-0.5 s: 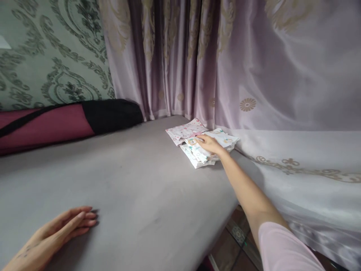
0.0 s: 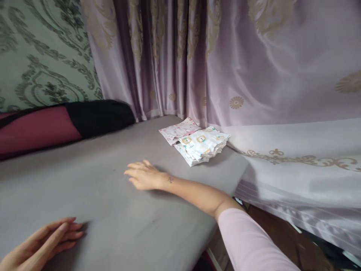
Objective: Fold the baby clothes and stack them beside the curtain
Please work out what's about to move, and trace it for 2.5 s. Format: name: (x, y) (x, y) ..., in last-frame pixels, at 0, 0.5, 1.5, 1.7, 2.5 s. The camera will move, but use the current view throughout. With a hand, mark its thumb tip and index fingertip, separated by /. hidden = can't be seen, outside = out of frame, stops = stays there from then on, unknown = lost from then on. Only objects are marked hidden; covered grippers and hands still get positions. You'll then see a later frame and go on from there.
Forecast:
right hand: (129, 180)/(125, 176) (96, 205)/(93, 197) (97, 201)/(97, 190) stops

